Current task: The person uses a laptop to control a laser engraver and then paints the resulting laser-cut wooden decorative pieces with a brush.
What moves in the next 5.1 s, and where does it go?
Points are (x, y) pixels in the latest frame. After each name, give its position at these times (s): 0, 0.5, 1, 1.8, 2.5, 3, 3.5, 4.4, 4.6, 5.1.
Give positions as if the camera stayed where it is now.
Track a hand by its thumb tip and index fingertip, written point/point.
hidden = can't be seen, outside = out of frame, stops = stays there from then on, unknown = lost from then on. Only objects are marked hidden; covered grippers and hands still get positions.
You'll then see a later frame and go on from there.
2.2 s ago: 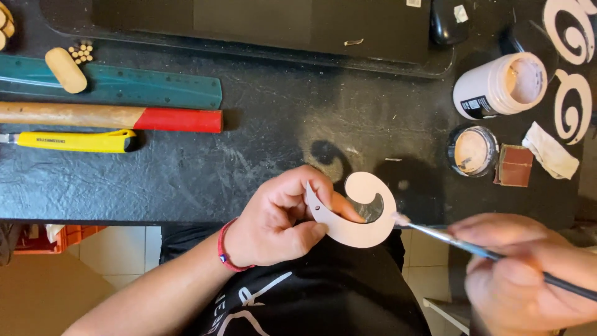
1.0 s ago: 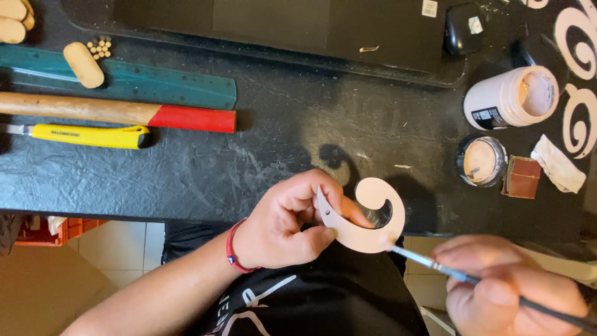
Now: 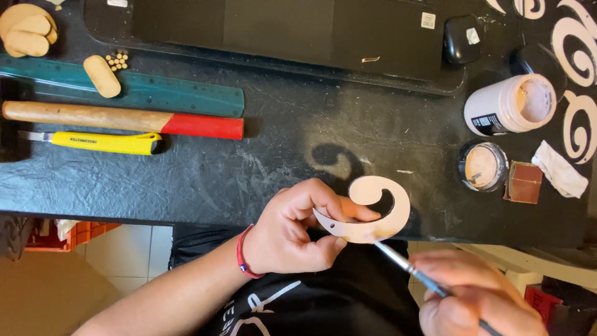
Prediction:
black-handled paintbrush: (443, 293) (443, 296) (474, 282) (498, 270) (443, 305) (435, 300) (462, 281) (522, 248) (506, 261) (514, 233)
pale pink spiral wooden cutout: (373, 231) (373, 229) (373, 229) (373, 230) (371, 224) (370, 225) (370, 229) (371, 245) (371, 245) (369, 253)
right hand: (461, 306)/(440, 293) (464, 310)/(434, 294) (502, 318)/(479, 300) (521, 291)/(518, 270) (440, 322)/(441, 285) (427, 310)/(431, 284) (466, 277)/(454, 283) (569, 262)/(558, 243) (508, 270)/(514, 248) (534, 237)/(533, 221)

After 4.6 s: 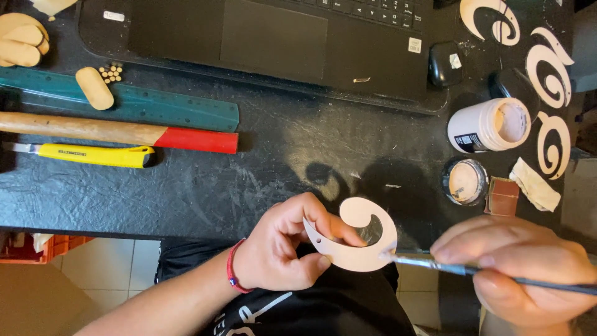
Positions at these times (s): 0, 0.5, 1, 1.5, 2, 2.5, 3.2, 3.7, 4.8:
black-handled paintbrush: (485, 273) (492, 246) (485, 206) (467, 188) (471, 192) (468, 198) (457, 222) (461, 215) (449, 201)
pale pink spiral wooden cutout: (360, 259) (358, 266) (358, 271) (359, 275) stops
right hand: (486, 282)/(491, 261) (509, 251)/(508, 235) (512, 212)/(504, 197) (470, 192)/(470, 179) (480, 194)/(480, 181) (487, 199)/(488, 191) (459, 224)/(457, 209) (467, 216)/(472, 203) (462, 206)/(469, 193)

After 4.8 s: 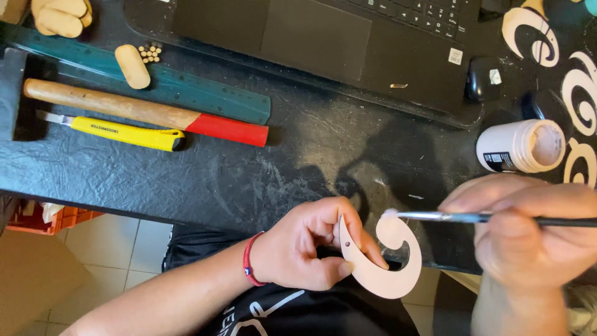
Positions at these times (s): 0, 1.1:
black-handled paintbrush: (490, 218) (507, 227)
right hand: (505, 225)/(511, 212) (549, 225)/(529, 225)

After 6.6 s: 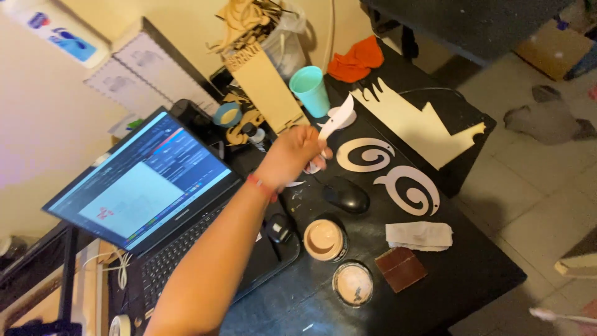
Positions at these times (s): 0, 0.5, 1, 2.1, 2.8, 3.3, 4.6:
pale pink slender wavy wooden cutout: (334, 121) (241, 300) (234, 301) (211, 328) (213, 330) (215, 335) outside
left hand: (324, 146)/(322, 151) outside/(245, 323) (231, 328)/(238, 320) outside outside outside outside

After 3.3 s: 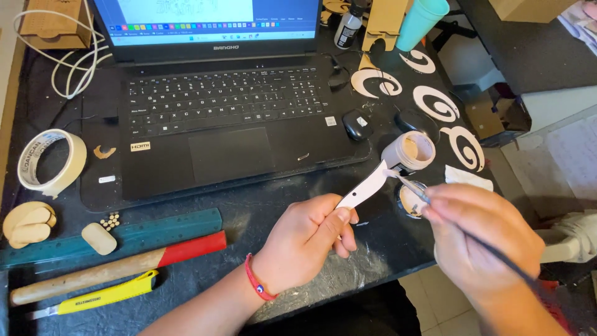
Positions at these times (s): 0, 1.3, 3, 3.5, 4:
black-handled paintbrush: (466, 233) (492, 260) hidden (474, 265) (536, 244)
pale pink slender wavy wooden cutout: (362, 190) (372, 201) hidden hidden (396, 204)
right hand: (427, 211)/(433, 204) (439, 238)/(452, 217) unknown

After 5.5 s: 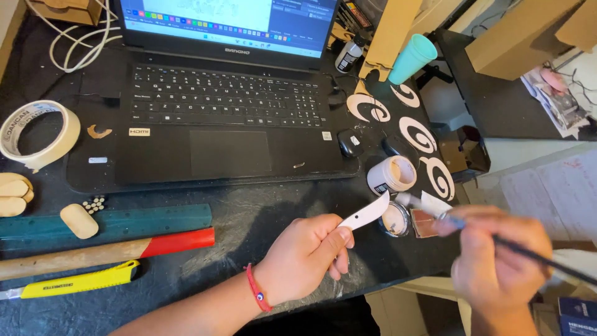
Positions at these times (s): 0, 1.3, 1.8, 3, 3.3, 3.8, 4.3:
black-handled paintbrush: (494, 239) (389, 270) (413, 269) (426, 261) (388, 268) (399, 275) (443, 254)
pale pink slender wavy wooden cutout: (365, 214) (357, 202) (359, 205) (362, 207) (360, 209) (363, 211) (358, 200)
left hand: (348, 228)/(347, 253) (342, 228)/(352, 237) (343, 229)/(351, 238) (345, 232)/(354, 241) (344, 232)/(352, 242) (345, 234)/(353, 244) (353, 232)/(366, 239)
right hand: (464, 226)/(465, 220) (372, 254)/(376, 242) (388, 254)/(392, 245) (401, 244)/(409, 235) (371, 256)/(378, 252) (381, 263)/(389, 254) (427, 239)/(424, 231)

